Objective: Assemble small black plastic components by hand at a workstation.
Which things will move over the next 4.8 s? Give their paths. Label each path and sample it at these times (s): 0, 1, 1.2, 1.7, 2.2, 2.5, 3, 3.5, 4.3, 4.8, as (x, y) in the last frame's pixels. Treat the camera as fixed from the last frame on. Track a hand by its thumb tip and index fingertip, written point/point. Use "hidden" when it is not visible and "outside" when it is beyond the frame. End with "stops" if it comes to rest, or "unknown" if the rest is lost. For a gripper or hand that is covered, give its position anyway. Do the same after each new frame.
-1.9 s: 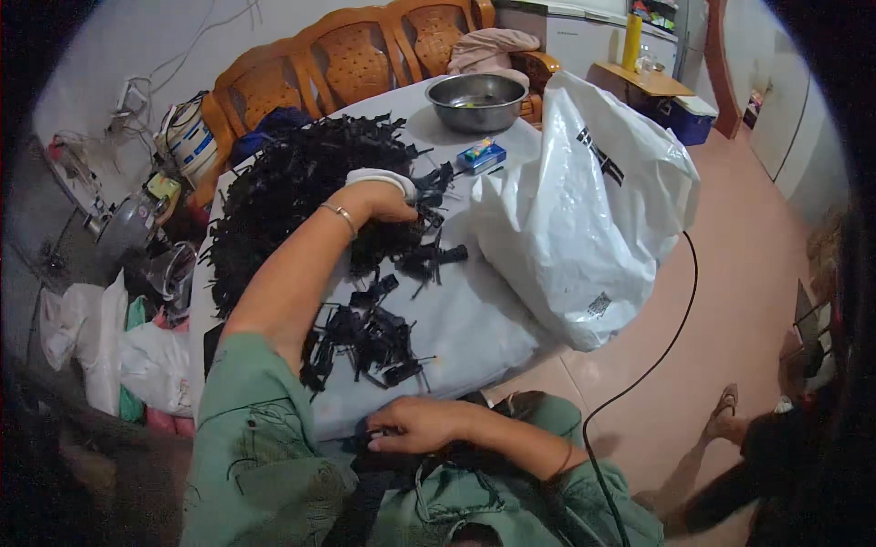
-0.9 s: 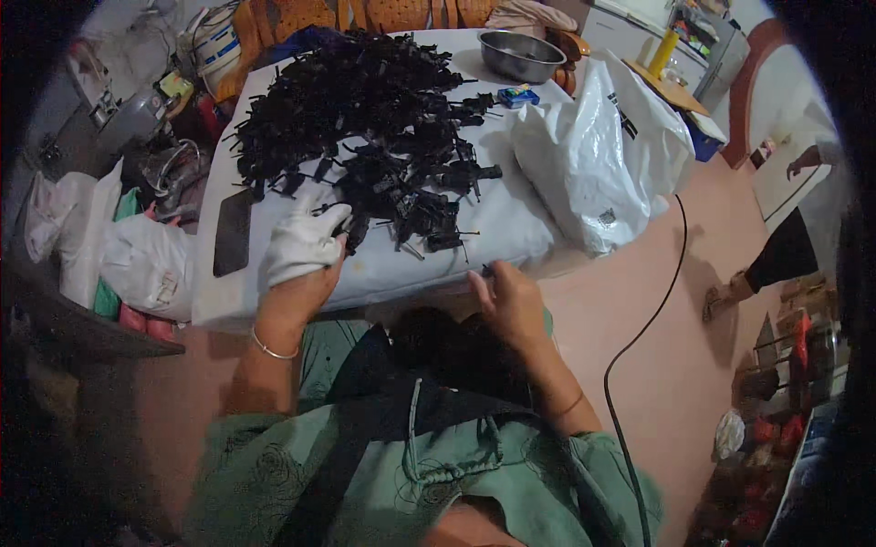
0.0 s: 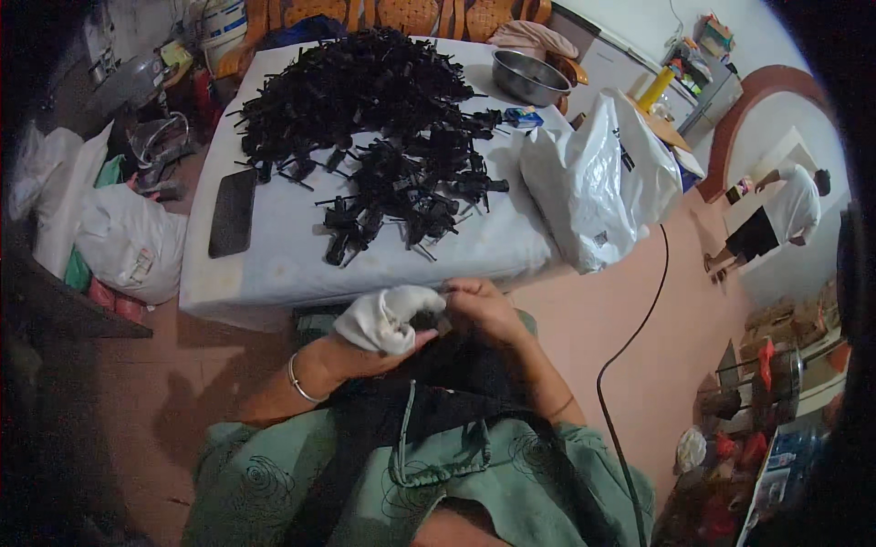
black plastic part with pins: (427, 321) (413, 301) (421, 301) (372, 283) (405, 310) (399, 307) hidden hidden hidden hidden
black plastic part with pins: (415, 232) (415, 232) (415, 232) (415, 232) (415, 232) (415, 232) (415, 232) (399, 251) (409, 281) (404, 280)
small thin trimming blade: hidden hidden hidden (401, 308) (418, 294) (428, 286) (442, 274) hidden hidden hidden
left hand: (420, 323)/(433, 296) (413, 314)/(414, 293) (415, 311)/(422, 288) (374, 294)/(374, 269) (410, 325)/(417, 297) (401, 326)/(406, 303) (405, 311)/(408, 285) (407, 265)/(405, 249) (408, 294)/(411, 273) (405, 295)/(408, 274)
right hand: (447, 294)/(447, 303) (424, 309)/(431, 319) (422, 299)/(420, 316) (410, 323)/(414, 317) (421, 315)/(425, 324) (413, 318)/(417, 326) (430, 274)/(442, 274) (425, 299)/(425, 287) (412, 283)/(416, 298) (409, 282)/(406, 296)

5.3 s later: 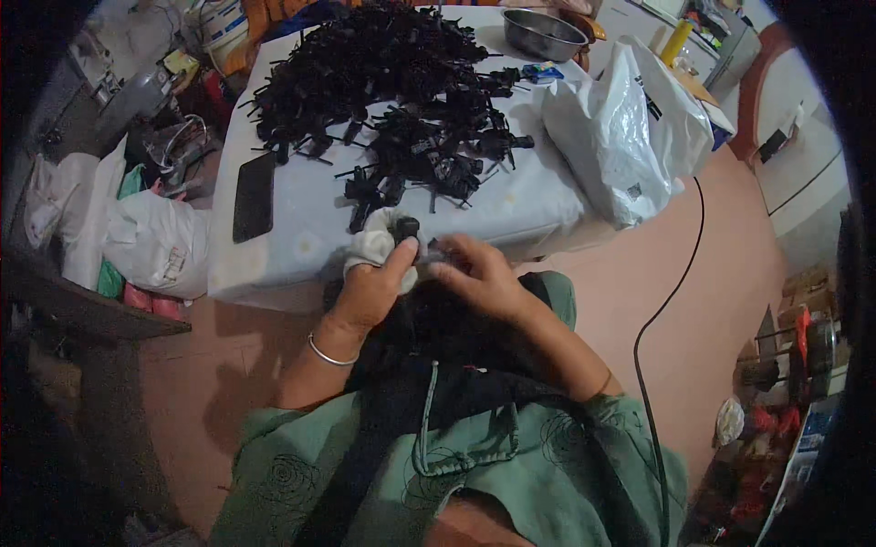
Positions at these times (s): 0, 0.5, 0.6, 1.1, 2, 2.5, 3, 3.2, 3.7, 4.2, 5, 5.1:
black plastic part with pins: (407, 231) (424, 248) (426, 257) (432, 264) (418, 265) (425, 267) hidden hidden hidden hidden hidden hidden
black plastic part with pins: hidden hidden hidden hidden (462, 184) (462, 184) (464, 188) (426, 239) (436, 256) (431, 258) (419, 269) (419, 271)
left hand: (412, 244)/(412, 226) (419, 258)/(425, 230) (421, 263)/(428, 237) (425, 277)/(438, 258) (419, 279)/(429, 256) (428, 286)/(435, 270) (422, 254)/(430, 245) (414, 240)/(421, 229) (440, 272)/(439, 249) (429, 273)/(433, 249) (420, 283)/(416, 257) (422, 283)/(417, 257)
right hand: (438, 266)/(435, 258) (445, 261)/(446, 252) (449, 259)/(449, 252) (451, 277)/(449, 266) (435, 276)/(443, 288) (425, 271)/(429, 288) (468, 225)/(473, 214) (447, 282)/(450, 269) (446, 258)/(461, 268) (432, 260)/(426, 277) (432, 278)/(435, 297) (430, 277)/(434, 296)

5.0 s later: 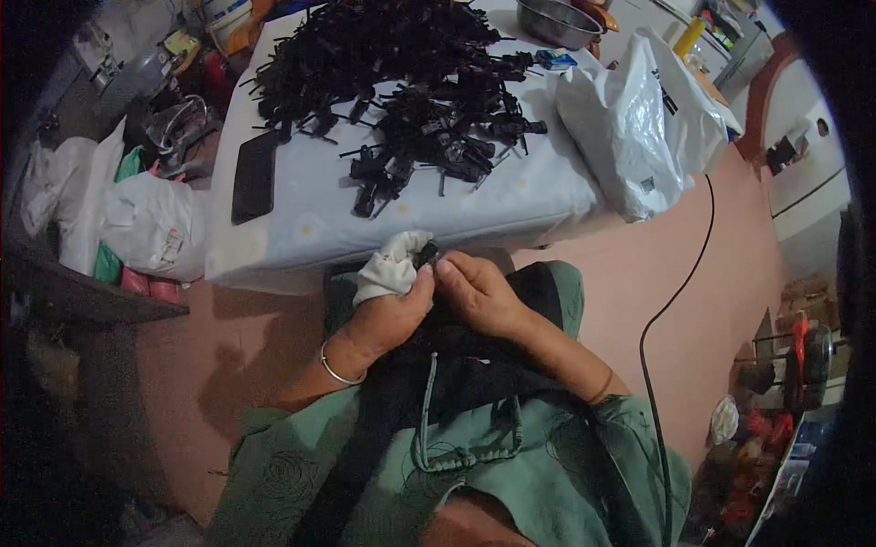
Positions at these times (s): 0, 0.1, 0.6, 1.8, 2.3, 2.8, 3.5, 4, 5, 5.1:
black plastic part with pins: hidden hidden hidden hidden hidden hidden hidden (507, 140) (447, 219) (444, 219)
left hand: (427, 269)/(423, 242) (429, 269)/(424, 242) (430, 273)/(428, 246) (424, 289)/(420, 262) (421, 268)/(417, 243) (428, 266)/(434, 240) (435, 267)/(442, 242) (457, 254)/(458, 229) (452, 241)/(451, 221) (449, 240)/(448, 220)
right hand: (439, 264)/(441, 283) (438, 263)/(440, 283) (438, 263)/(438, 285) (430, 274)/(433, 295) (443, 266)/(439, 270) (449, 273)/(450, 259) (439, 261)/(446, 272) (508, 176)/(508, 163) (464, 224)/(466, 235) (463, 226)/(465, 236)

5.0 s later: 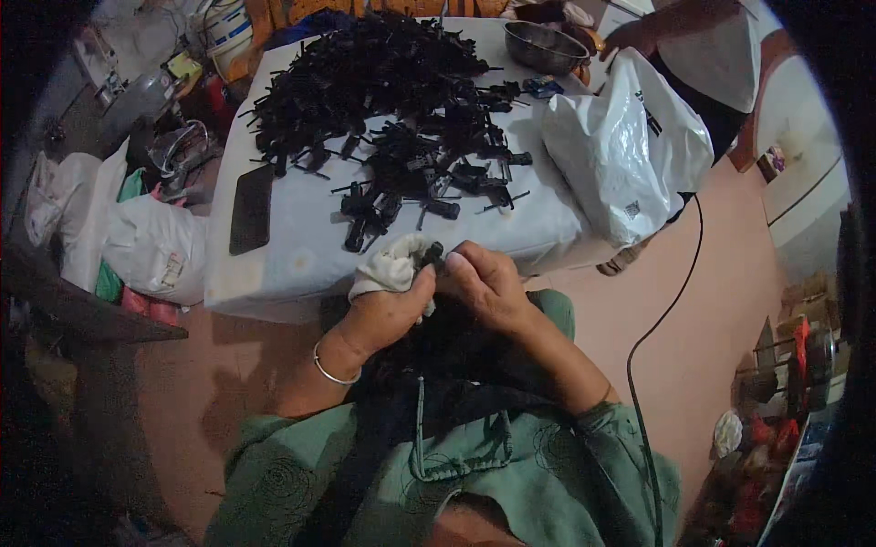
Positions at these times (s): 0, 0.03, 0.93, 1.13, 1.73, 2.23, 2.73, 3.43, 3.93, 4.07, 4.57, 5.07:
black plastic part with pins: (431, 254) (429, 255) (402, 252) (428, 272) (437, 281) hidden hidden hidden hidden hidden hidden hidden
black plastic part with pins: (498, 196) (498, 196) (498, 196) (498, 196) (498, 196) (498, 196) (430, 257) (458, 203) (470, 199) (473, 211) (453, 234) (445, 234)
left hand: (436, 276)/(435, 256) (434, 275)/(432, 255) (410, 264)/(412, 238) (427, 285)/(431, 259) (440, 299)/(446, 275) (440, 286)/(438, 260) (424, 254)/(416, 236) (439, 216)/(432, 207) (457, 227)/(454, 209) (459, 231)/(455, 211) (449, 245)/(447, 226) (440, 245)/(440, 228)
right hand: (448, 259)/(451, 269) (446, 261)/(450, 270) (444, 291)/(442, 280) (443, 290)/(448, 287) (444, 283)/(453, 298) (511, 211)/(518, 216) (449, 288)/(460, 292) (446, 253)/(449, 235) (476, 216)/(478, 230) (470, 223)/(472, 238) (443, 236)/(437, 252) (436, 235)/(431, 255)

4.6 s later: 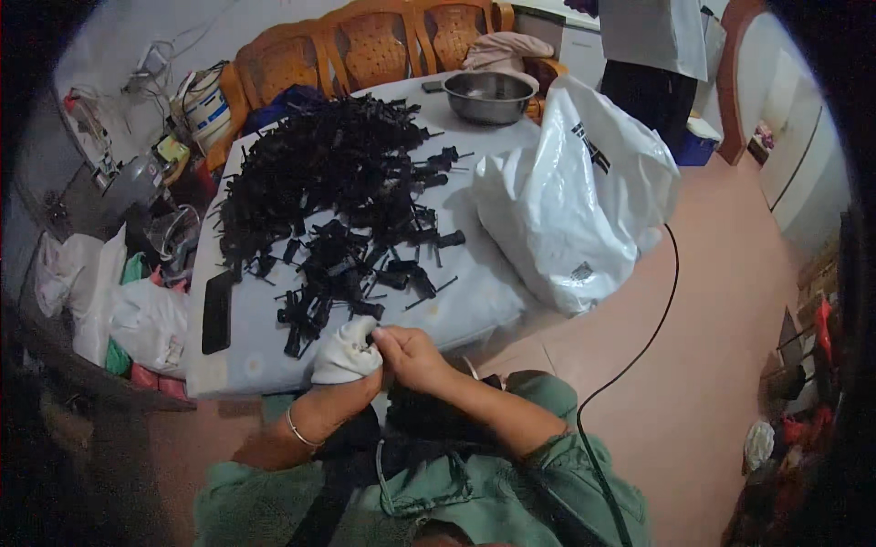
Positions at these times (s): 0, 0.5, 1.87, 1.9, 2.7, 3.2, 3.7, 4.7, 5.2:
black plastic part with pins: (423, 284) (423, 284) (423, 284) (423, 284) (381, 327) (385, 338) (363, 332) (374, 345) (357, 358)
left hand: (376, 344)/(373, 325) (367, 345)/(365, 328) (378, 364)/(377, 354) (380, 362)/(380, 353) (387, 337)/(380, 311) (389, 349)/(384, 326) (376, 344)/(366, 318) (376, 371)/(379, 357) (366, 376)/(367, 358)
right hand: (375, 333)/(376, 346) (367, 334)/(370, 350) (381, 348)/(390, 358) (384, 346)/(393, 356) (403, 353)/(406, 344) (393, 341)/(407, 352) (388, 342)/(393, 347) (377, 354)/(388, 366) (366, 354)/(383, 362)

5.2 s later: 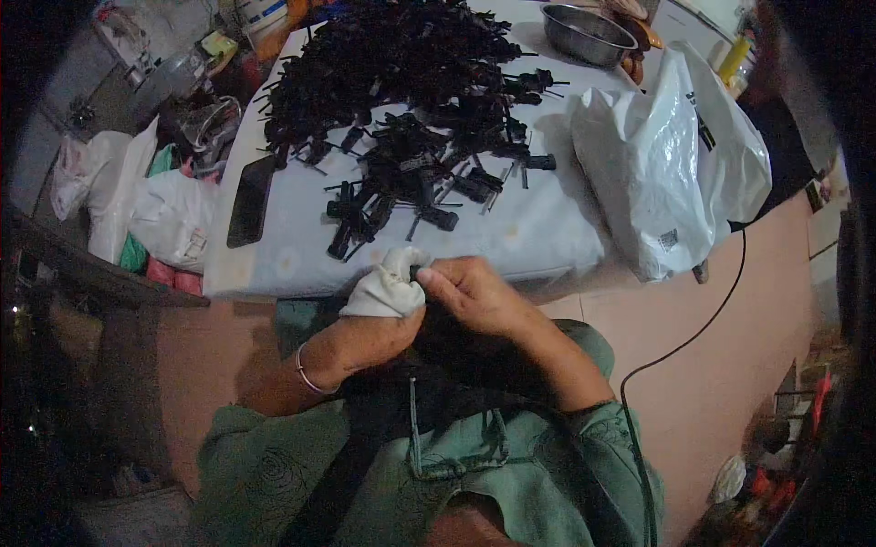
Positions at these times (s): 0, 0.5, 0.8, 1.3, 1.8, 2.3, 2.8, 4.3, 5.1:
black plastic part with pins: (439, 217) (435, 236) (430, 251) (430, 257) (424, 251) (431, 254) (399, 235) hidden hidden
black plastic part with pins: hidden hidden (427, 197) (427, 197) (427, 197) (427, 197) (427, 197) (405, 235) (430, 250)
left hand: (420, 295)/(424, 274) (391, 257)/(409, 259) (403, 243)/(425, 249) (429, 274)/(430, 251) (424, 270)/(422, 242) (427, 278)/(428, 252) (402, 249)/(401, 222) (386, 237)/(400, 235) (430, 269)/(427, 244)
right hand: (428, 269)/(441, 282) (455, 249)/(452, 230) (453, 274)/(431, 250) (436, 254)/(453, 259) (433, 258)/(439, 275) (429, 263)/(436, 281) (436, 277)/(437, 267) (447, 260)/(450, 251) (432, 258)/(442, 273)

